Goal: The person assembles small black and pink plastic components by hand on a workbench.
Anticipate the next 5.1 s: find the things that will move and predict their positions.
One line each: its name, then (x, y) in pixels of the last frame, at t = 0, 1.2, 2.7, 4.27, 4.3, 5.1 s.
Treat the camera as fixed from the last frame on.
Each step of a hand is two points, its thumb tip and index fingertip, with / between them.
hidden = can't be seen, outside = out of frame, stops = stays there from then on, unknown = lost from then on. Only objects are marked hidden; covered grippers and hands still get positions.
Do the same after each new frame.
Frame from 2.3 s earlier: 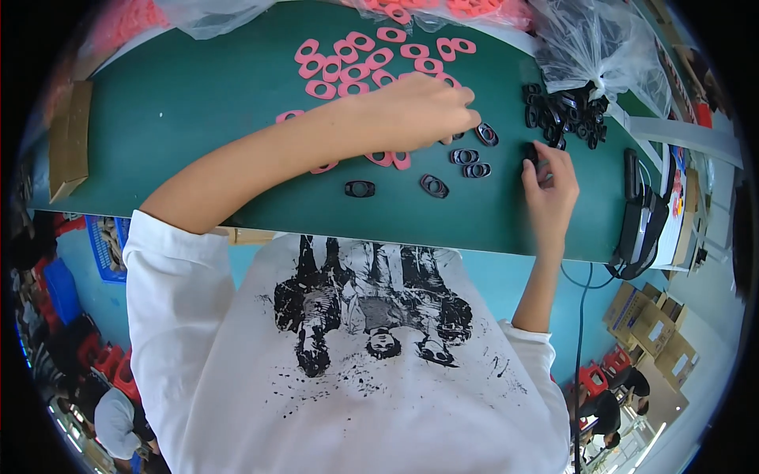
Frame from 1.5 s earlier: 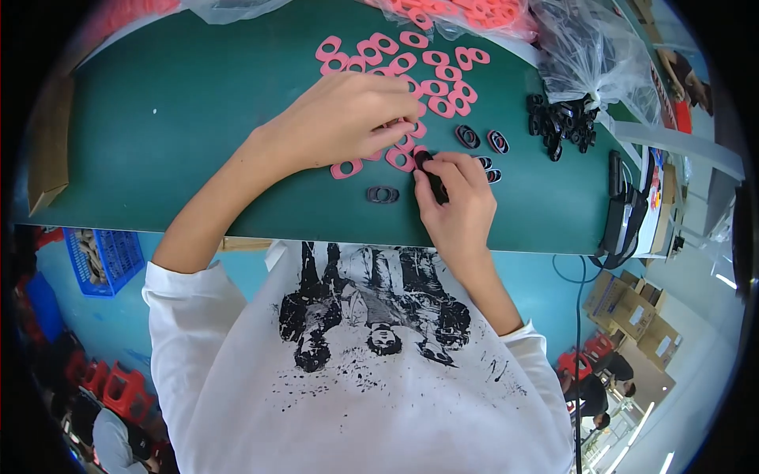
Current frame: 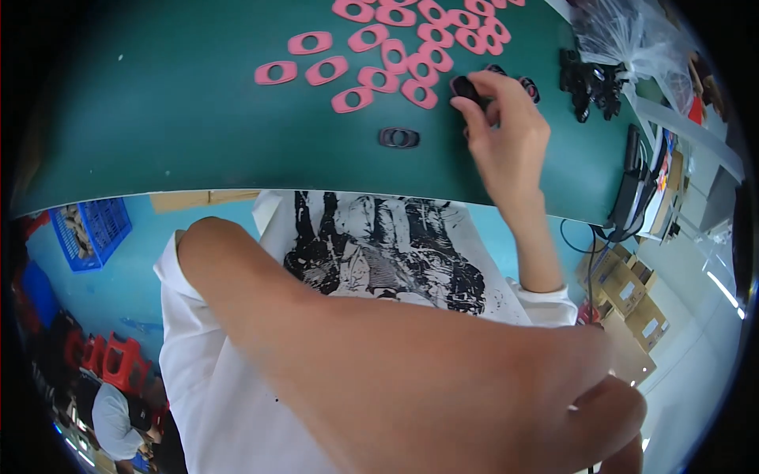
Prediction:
black oval plastic part: (465, 89) (485, 76) (506, 115) hidden hidden hidden
black oval plastic part: (400, 137) (472, 143) hidden hidden hidden hidden
left hand: (471, 383)/(512, 386) (419, 183)/(458, 160) (451, 118)/(478, 103) unknown
right hand: (460, 102)/(468, 85) (492, 91)/(497, 80) (509, 131)/(518, 122) unknown

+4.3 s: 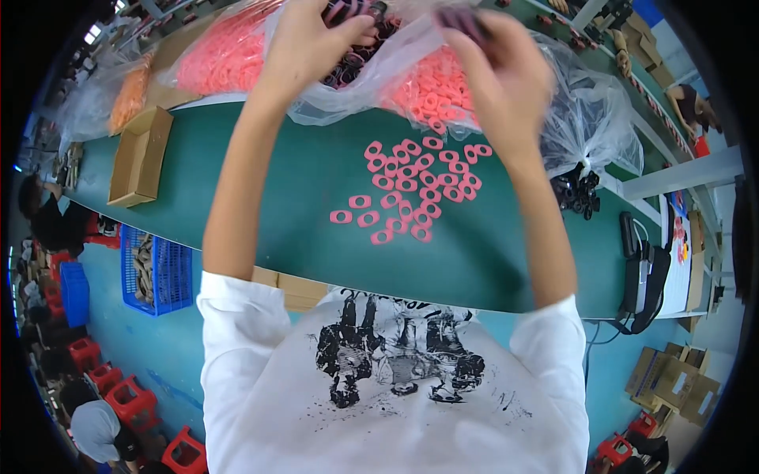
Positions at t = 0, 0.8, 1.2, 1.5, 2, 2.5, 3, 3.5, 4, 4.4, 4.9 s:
black oval plastic part: hidden hidden hidden hidden hidden (477, 236) (454, 270) (422, 259) (410, 267) (394, 270) (345, 262)
black oval plastic part: hidden hidden hidden hidden hidden (537, 233) (487, 262) (482, 260) (448, 261) (448, 244) (424, 231)
left hand: (368, 34)/(376, 17) (359, 29)/(361, 17) (331, 39)/(336, 28) (505, 133)/(519, 119) (521, 219)/(534, 191) (475, 251)/(480, 220) (438, 284)/(450, 267) (416, 271)/(415, 256) (405, 285)/(404, 261) (395, 285)/(389, 265) (350, 273)/(344, 246)
right hand: (452, 54)/(459, 41) (398, 36)/(404, 18) (584, 189)/(589, 177) (549, 227)/(567, 212) (526, 222)/(549, 193) (534, 235)/(538, 224) (485, 269)/(492, 255) (488, 273)/(498, 248) (448, 271)/(450, 250) (454, 250)/(457, 235) (427, 245)/(434, 236)

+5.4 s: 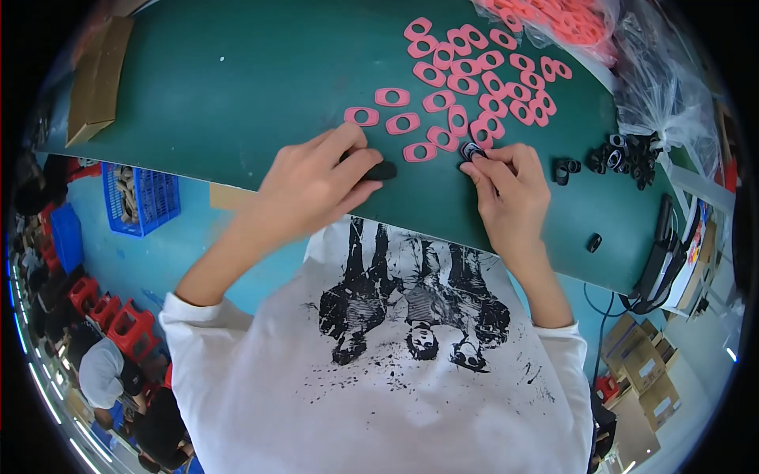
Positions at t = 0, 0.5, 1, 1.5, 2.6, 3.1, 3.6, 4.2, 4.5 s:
black oval plastic part: (379, 171) (407, 147) (410, 169) stops
black oval plastic part: (472, 152) (464, 172) stops
black oval plastic part: (561, 172) (561, 172) (518, 168) (496, 145) (499, 161) (507, 158) stops
black oval plastic part: (572, 166) (572, 166) (572, 166) (572, 166) (572, 166) (546, 131) (482, 112) (493, 137) hidden
black oval plastic part: (594, 243) (594, 243) (594, 243) (594, 243) (594, 243) (594, 243) (550, 183) (546, 182) (539, 178)
pink oval plastic ring: (474, 146) (474, 146) (474, 146) (496, 136) hidden (479, 135) (479, 135) hidden hidden
left hand: (369, 181)/(375, 162) (392, 161)/(393, 138) (388, 177)/(387, 162) (409, 164)/(408, 128) (492, 133)/(508, 124) (525, 128)/(517, 117) (460, 107)/(459, 97) (466, 127)/(460, 119) (449, 144)/(468, 127)
right hand: (468, 167)/(477, 158) (502, 184)/(530, 172) (515, 180)/(530, 161) (499, 155)/(498, 132) (475, 167)/(488, 151) (567, 228)/(598, 218) (531, 180)/(548, 161) (526, 180)/(544, 159) (525, 184)/(534, 159)

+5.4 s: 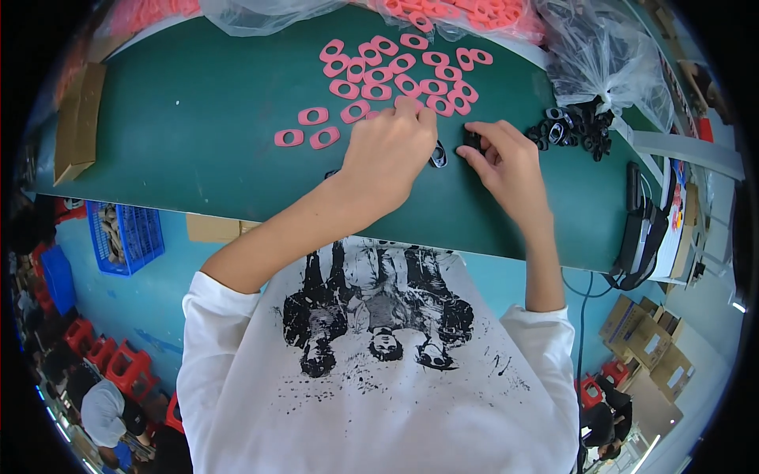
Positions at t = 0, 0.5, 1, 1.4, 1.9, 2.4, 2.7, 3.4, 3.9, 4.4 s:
black oval plastic part: (332, 175) (332, 175) (332, 175) (332, 175) (332, 175) (332, 175) (358, 177) (376, 69) outside hidden
black oval plastic part: (397, 174) (397, 174) (397, 174) (397, 174) (397, 174) (397, 174) (397, 174) (408, 64) outside hidden
black oval plastic part: (438, 154) (438, 154) (438, 154) (438, 154) (438, 154) (438, 154) (438, 153) (449, 163) outside hidden
black oval plastic part: hidden hidden (310, 182) (291, 188) (288, 184) (336, 185) (341, 153) (360, 56) outside hidden
black oval plastic part: (472, 141) (457, 99) (486, 131) (485, 150) (480, 149) (473, 149) (450, 165) (460, 165) outside hidden
pink oval plastic ring: (459, 103) (454, 103) (479, 128) (479, 148) (474, 147) hidden hidden hidden hidden hidden
left hand: (396, 150)/(411, 125) (394, 154)/(411, 128) (309, 195)/(309, 169) (291, 200)/(289, 176) (287, 196)/(285, 172) (329, 199)/(332, 172) (343, 196)/(355, 164) (394, 191)/(412, 181) outside outside
right hand: (467, 152)/(468, 125) (460, 115)/(463, 106) (487, 147)/(490, 138) (486, 163)/(488, 153) (485, 163)/(485, 153) (474, 161)/(479, 153) (441, 164)/(448, 159) (446, 177)/(452, 167) (434, 8)/(433, 0) outside

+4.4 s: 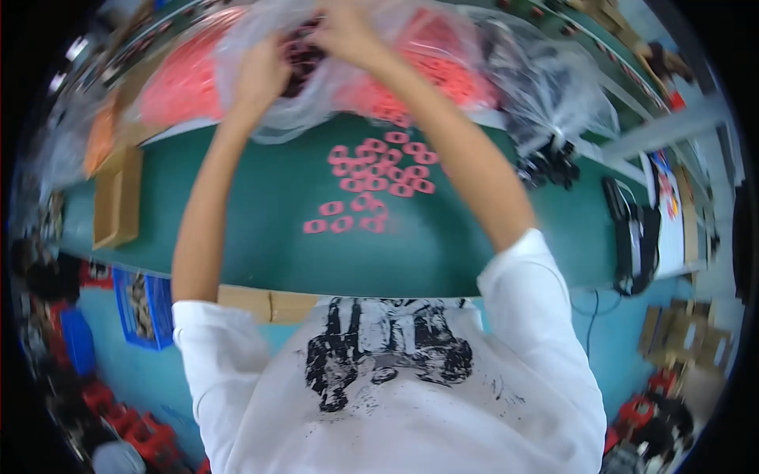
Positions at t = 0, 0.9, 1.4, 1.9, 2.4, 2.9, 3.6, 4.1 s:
black oval plastic part: hidden hidden (420, 237) (395, 263) (366, 269) (340, 260) (338, 221) (342, 242)
black oval plastic part: hidden hidden hidden (414, 239) (404, 247) (383, 250) (360, 219) (352, 220)
left hand: (280, 52)/(283, 41) (465, 224)/(472, 192) (415, 263)/(416, 222) (395, 283)/(391, 257) (369, 285)/(364, 260) (345, 272)/(335, 253) (341, 234)/(332, 219) (345, 257)/(337, 240)
right hand: (300, 40)/(309, 29) (486, 204)/(484, 186) (476, 242)/(480, 219) (429, 263)/(421, 238) (423, 260)/(404, 241) (407, 252)/(397, 239) (386, 236)/(376, 224) (377, 235)/(368, 225)

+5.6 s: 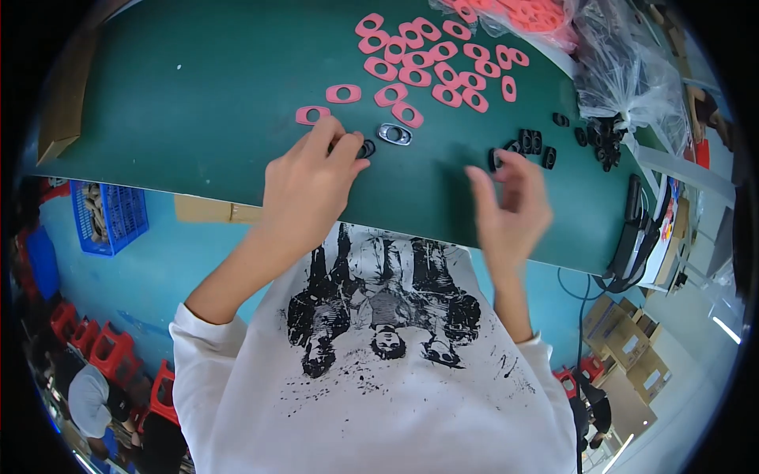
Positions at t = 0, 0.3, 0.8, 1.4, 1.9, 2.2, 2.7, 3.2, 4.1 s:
black oval plastic part: (496, 160) (469, 158) (416, 113) (411, 113) (407, 113) (404, 113) (405, 120) stops
black oval plastic part: hidden hidden hidden hidden hidden (460, 1) (308, 120) (315, 119) (320, 125)
black oval plastic part: hidden hidden (509, 174) (509, 174) (509, 174) (509, 174) (509, 174) (483, 156) (396, 100)
left hand: (360, 162)/(356, 141) (365, 167)/(360, 142) (361, 111)/(361, 90) (497, 151)/(502, 141) (490, 130)/(505, 126) (424, 28)/(445, 13) (300, 114)/(308, 105) (308, 115)/(309, 109) (341, 129)/(340, 102)
right hand: (462, 171)/(480, 153) (472, 166)/(478, 157) (422, 111)/(424, 98) (412, 113)/(417, 100) (399, 108)/(408, 94) (403, 112)/(406, 98) (518, 193)/(534, 179) (480, 159)/(476, 134) (402, 92)/(403, 82)

